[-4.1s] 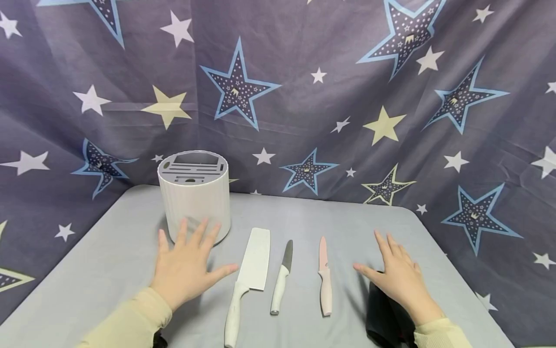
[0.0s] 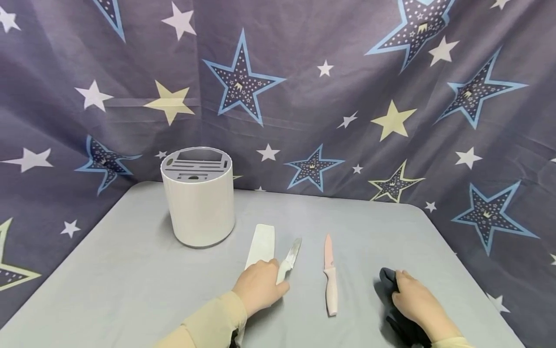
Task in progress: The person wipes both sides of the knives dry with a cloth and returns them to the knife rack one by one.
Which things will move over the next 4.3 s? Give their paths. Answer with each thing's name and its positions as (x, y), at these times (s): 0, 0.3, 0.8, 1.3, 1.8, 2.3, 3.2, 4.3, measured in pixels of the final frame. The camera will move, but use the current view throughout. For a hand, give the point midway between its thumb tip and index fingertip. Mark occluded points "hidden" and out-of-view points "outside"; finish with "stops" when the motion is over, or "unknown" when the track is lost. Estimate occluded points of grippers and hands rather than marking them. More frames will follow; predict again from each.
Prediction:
small white-handled knife: (286, 266) (281, 262) (277, 255) (278, 254) (274, 254) (274, 259) (266, 264) (273, 262)
dark gray cloth: hidden (393, 293) (385, 269) (368, 252) (333, 245) (309, 249) (300, 250) (313, 249)
left hand: (273, 280) (269, 274) (264, 268) (266, 264) (261, 261) (262, 265) (263, 263) (267, 263)

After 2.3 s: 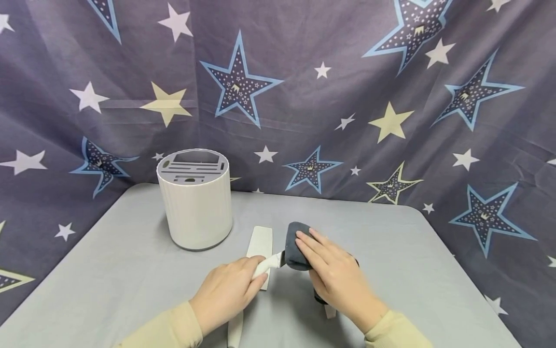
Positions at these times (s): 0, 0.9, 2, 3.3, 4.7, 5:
dark gray cloth: (306, 251) (298, 253) (310, 252) (329, 246) (314, 253) (321, 249)
right hand: (297, 250) (279, 266) (290, 251) (306, 244) (289, 253) (296, 249)

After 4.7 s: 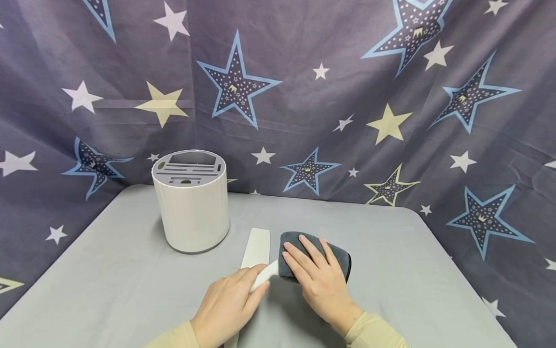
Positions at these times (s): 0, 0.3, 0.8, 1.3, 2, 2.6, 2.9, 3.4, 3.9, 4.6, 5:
small white-handled knife: (271, 269) (274, 269) (274, 268) (272, 268) (272, 268) (270, 269) (270, 269) (269, 270) (269, 268) (268, 259) (268, 257)
dark gray cloth: (313, 256) (319, 252) (331, 248) (333, 246) (320, 250) (310, 257) (311, 256) (321, 251) (333, 245) (323, 256) (315, 266)
left hand: (261, 274) (262, 274) (260, 275) (259, 275) (257, 274) (258, 274) (258, 275) (256, 277) (256, 275) (254, 268) (253, 265)
right hand: (287, 256) (294, 252) (307, 245) (308, 244) (294, 249) (283, 258) (283, 257) (297, 249) (312, 240) (316, 237) (314, 242)

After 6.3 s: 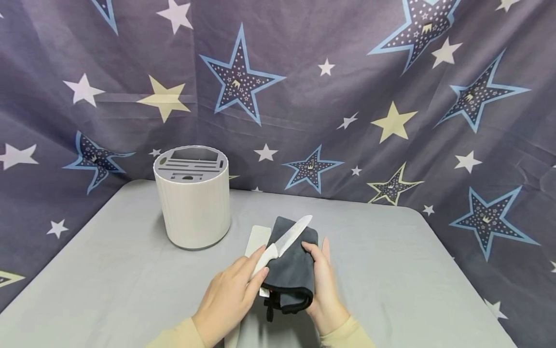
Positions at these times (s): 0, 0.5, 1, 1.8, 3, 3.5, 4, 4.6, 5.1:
small white-handled knife: (273, 251) (272, 253) (274, 256) (277, 262) (278, 263) (278, 260) (278, 257) (279, 258) (277, 262)
dark gray cloth: (291, 265) (291, 266) (297, 264) (319, 256) (317, 262) (306, 267) (300, 269) (308, 264) (321, 257)
left hand: (259, 257) (261, 258) (262, 261) (264, 266) (265, 269) (265, 267) (264, 263) (265, 264) (264, 267)
right hand: (310, 238) (311, 240) (309, 238) (324, 236) (319, 241) (308, 245) (314, 242) (308, 241) (323, 238)

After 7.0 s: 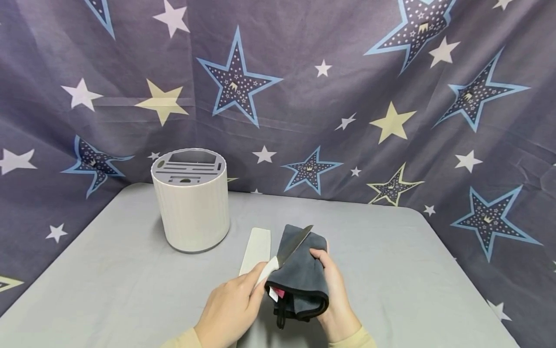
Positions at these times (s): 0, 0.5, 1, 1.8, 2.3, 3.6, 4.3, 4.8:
small white-handled knife: (274, 263) (273, 265) (275, 267) (270, 264) (266, 254) (262, 251) stops
dark gray cloth: (299, 272) (299, 271) (301, 270) (297, 269) (287, 274) (280, 289) (274, 297) (275, 295)
left hand: (261, 271) (259, 278) (264, 281) (265, 279) (265, 266) (260, 263) (257, 259) (257, 259)
right hand: (303, 244) (308, 241) (305, 242) (303, 238) (287, 244) (276, 261) (271, 270) (271, 264)

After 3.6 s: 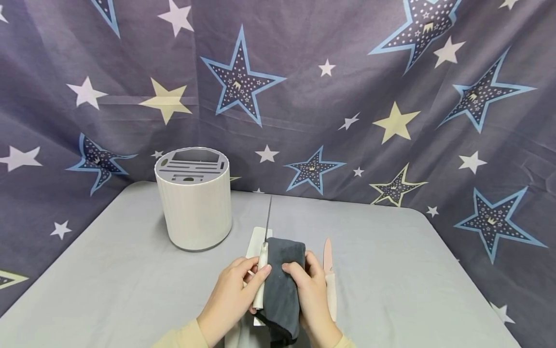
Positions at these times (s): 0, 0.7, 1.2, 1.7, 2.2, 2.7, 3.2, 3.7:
small white-handled knife: (264, 250) (261, 248) (263, 250) (268, 253) (273, 255) (275, 257) (268, 250) (265, 248)
dark gray cloth: (281, 288) (276, 296) (276, 294) (283, 290) (290, 283) (293, 279) (284, 288) (280, 292)
right hand: (278, 260) (273, 269) (273, 263) (280, 258) (286, 250) (289, 248) (281, 257) (276, 262)

